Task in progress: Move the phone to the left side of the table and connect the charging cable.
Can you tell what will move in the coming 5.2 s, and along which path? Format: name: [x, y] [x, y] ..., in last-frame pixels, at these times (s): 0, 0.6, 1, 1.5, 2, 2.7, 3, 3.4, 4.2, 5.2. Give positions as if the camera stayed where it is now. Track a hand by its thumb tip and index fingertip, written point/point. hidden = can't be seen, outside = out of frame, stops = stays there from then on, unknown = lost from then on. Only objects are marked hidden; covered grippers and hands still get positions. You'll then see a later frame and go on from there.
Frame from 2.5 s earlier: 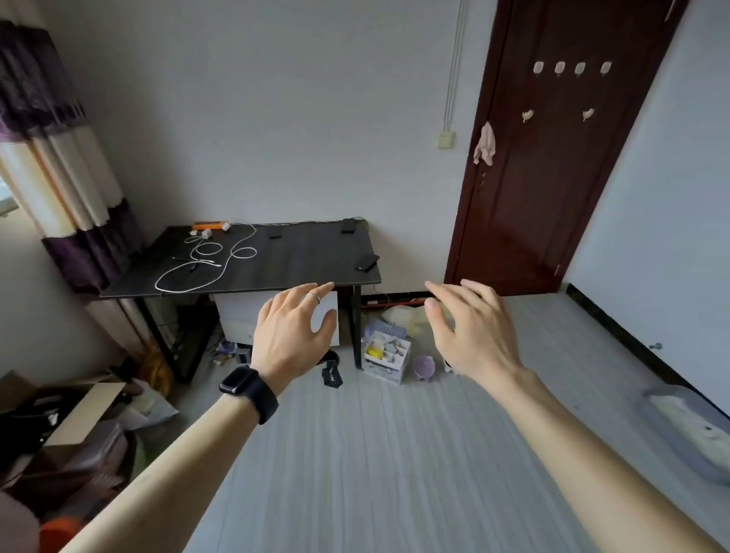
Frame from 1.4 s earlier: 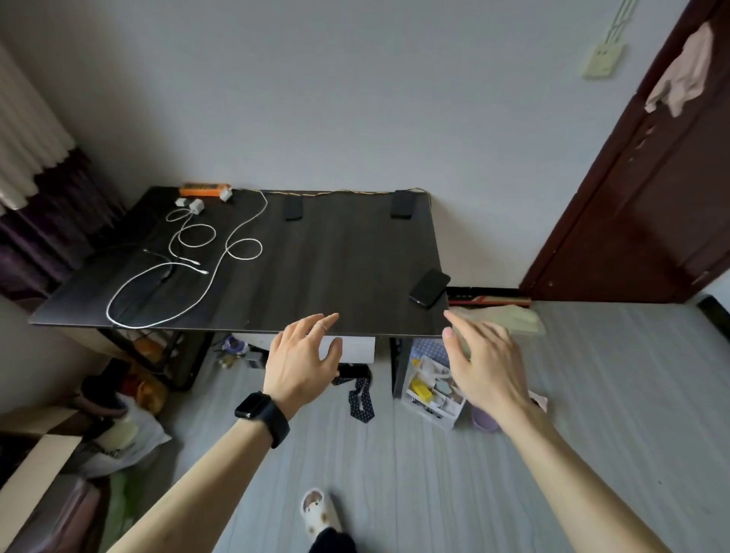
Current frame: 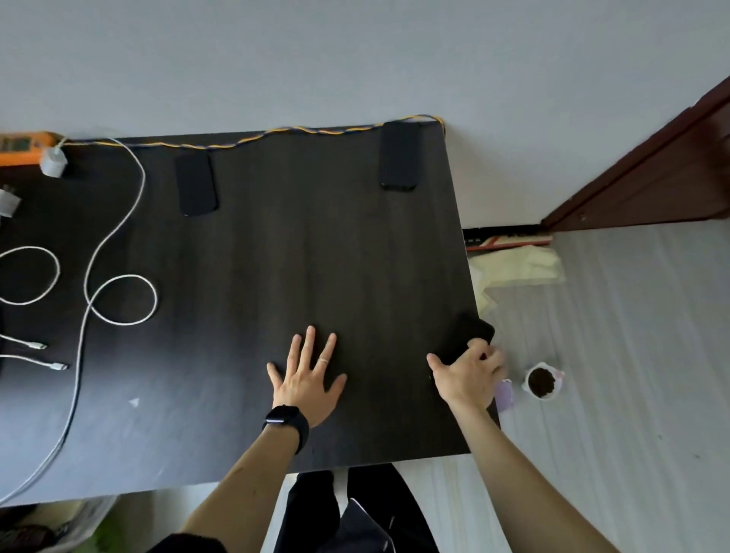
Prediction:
black smartphone with silver rim: [465, 339] [444, 359] [344, 375] [122, 430] outside outside outside outside outside outside
long white charging cable: [82, 336] [82, 336] [82, 336] [82, 336] [82, 336] [82, 336] [93, 342] [77, 360] [61, 324] [61, 324]
left hand: [343, 373]/[331, 333] [338, 376]/[330, 340] [332, 375]/[327, 367] [91, 415]/[106, 406] outside outside outside outside outside outside
right hand: [428, 358]/[472, 348] [418, 377]/[469, 358] [330, 423]/[365, 356] [162, 446]/[174, 428] outside outside [21, 393]/[25, 370] [69, 343]/[53, 317] outside outside

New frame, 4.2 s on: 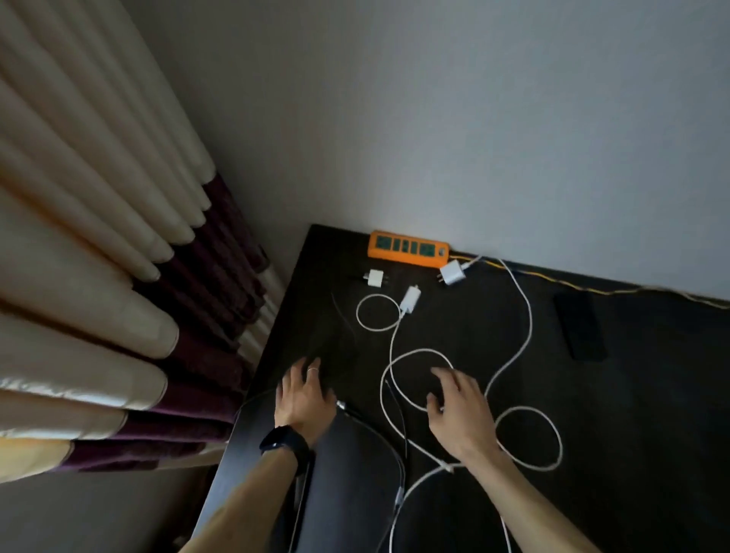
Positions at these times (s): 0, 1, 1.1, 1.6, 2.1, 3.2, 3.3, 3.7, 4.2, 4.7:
small white charger plug: [375, 278] [410, 248] [404, 241] [397, 235] stops
black charging cable: [399, 493] [393, 298] [388, 302] [381, 297] [373, 291] [308, 372] [302, 372] [247, 436] outside outside
left hand: [330, 388]/[315, 358] [341, 312]/[334, 285] [344, 309]/[336, 281] [348, 308]/[338, 280] [347, 304]/[339, 279] [297, 369]/[295, 361] [293, 381]/[289, 369] [188, 536]/[185, 552] [169, 517]/[173, 507] outside
right hand: [429, 394]/[433, 367] [404, 257]/[404, 238] [400, 250]/[400, 232] [397, 241]/[395, 226] [392, 236]/[388, 224] [309, 354]/[302, 373] [294, 358]/[289, 372] [334, 346]/[323, 357] outside outside

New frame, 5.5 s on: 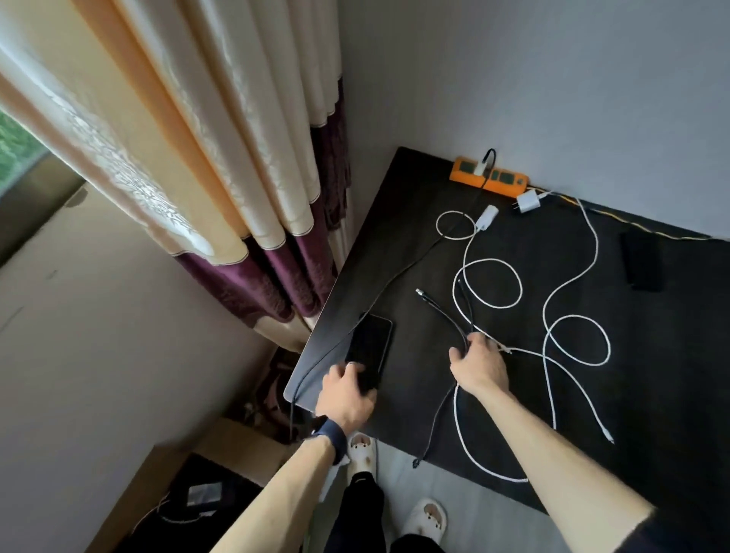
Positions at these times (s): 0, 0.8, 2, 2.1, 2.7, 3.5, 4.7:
black smartphone with silver rim: [368, 351] [375, 335] [441, 310] [446, 312] [451, 325] [453, 321] [464, 333]
black charging cable: [462, 348] [463, 323] [471, 380] [477, 385] [484, 408] [486, 426] [497, 436]
left hand: [374, 391]/[361, 368] [389, 353]/[367, 312] [429, 319]/[445, 305] [432, 323]/[450, 310] [444, 338]/[451, 319] [446, 342]/[421, 286] [457, 352]/[429, 301]
right hand: [453, 349]/[470, 340] [459, 310]/[469, 304] [462, 382]/[460, 380] [465, 385]/[463, 384] [472, 402]/[468, 408] [480, 397]/[469, 410] [492, 406]/[478, 411]

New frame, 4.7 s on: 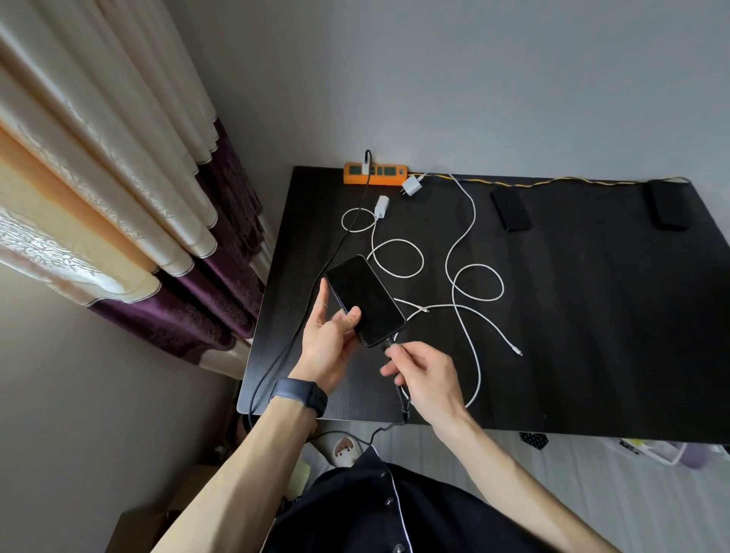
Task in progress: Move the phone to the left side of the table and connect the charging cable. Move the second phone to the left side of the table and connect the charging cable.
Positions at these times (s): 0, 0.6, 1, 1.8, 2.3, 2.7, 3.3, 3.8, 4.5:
black smartphone with silver rim: [365, 300] [353, 347] [323, 382] [309, 393] [305, 363] [305, 359] [300, 346] stops
black charging cable: [396, 365] [367, 420] [304, 275] stops
left hand: [359, 315]/[329, 283] [340, 356]/[328, 317] [279, 391]/[265, 379] [264, 383]/[258, 381] [257, 381]/[251, 385] [259, 371]/[252, 380] [280, 384]/[267, 357] [407, 307]/[408, 287] [532, 247]/[521, 231]
right hand: [394, 347]/[385, 355] [358, 362]/[361, 365] [321, 394]/[330, 389] [295, 411]/[301, 411] [299, 374]/[323, 364] [298, 388]/[301, 344] [314, 370]/[315, 339] [459, 331]/[462, 315] [587, 255]/[587, 246]

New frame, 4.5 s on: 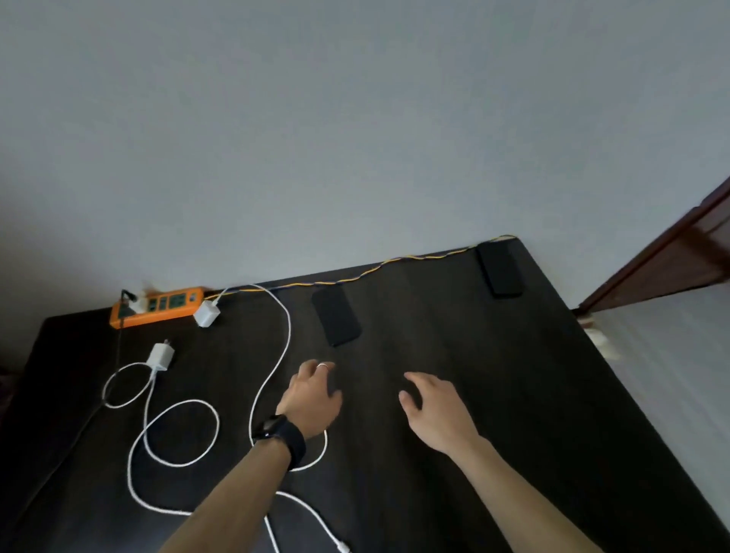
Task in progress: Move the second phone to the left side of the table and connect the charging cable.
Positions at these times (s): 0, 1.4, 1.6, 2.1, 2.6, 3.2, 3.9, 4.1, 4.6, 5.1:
dark smartphone with smudged screen: [336, 315] [366, 352] [363, 389] [288, 521] outside outside outside outside outside outside
left hand: [337, 392]/[329, 365] [385, 369]/[366, 354] [383, 429]/[353, 388] outside/[263, 514] outside outside outside outside [111, 482]/[100, 445] [127, 452]/[114, 422]
right hand: [400, 391]/[406, 370] [409, 324]/[410, 345] [381, 377]/[379, 391] [310, 526]/[311, 540] outside outside outside outside [147, 453]/[154, 451] [139, 362]/[182, 349]

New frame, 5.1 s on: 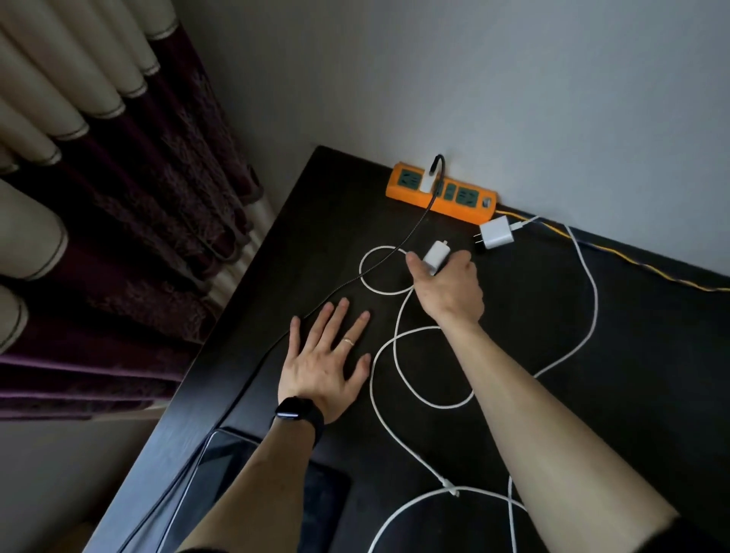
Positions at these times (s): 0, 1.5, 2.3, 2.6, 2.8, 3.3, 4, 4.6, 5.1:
black charging cable: [268, 353] [268, 353] [268, 353] [268, 353] [268, 353] [268, 353] [268, 353] [408, 253] [419, 246]
white charger with white cable: [436, 257] [471, 184] [463, 179] [460, 177] [456, 176] [446, 173] [442, 178] [439, 183] [436, 187]
left hand: [367, 351]/[363, 307] [367, 349]/[360, 303] [365, 348]/[359, 302] [365, 349]/[358, 303] [365, 349]/[358, 303] [364, 348]/[357, 301] [368, 356]/[362, 310] [396, 231]/[402, 179] [393, 228]/[405, 173]
right hand: [411, 253]/[447, 261] [467, 196]/[481, 165] [461, 192]/[470, 158] [454, 188]/[464, 157] [450, 187]/[459, 154] [441, 180]/[447, 153] [439, 180]/[450, 172] [427, 184]/[432, 169] [421, 182]/[429, 162]

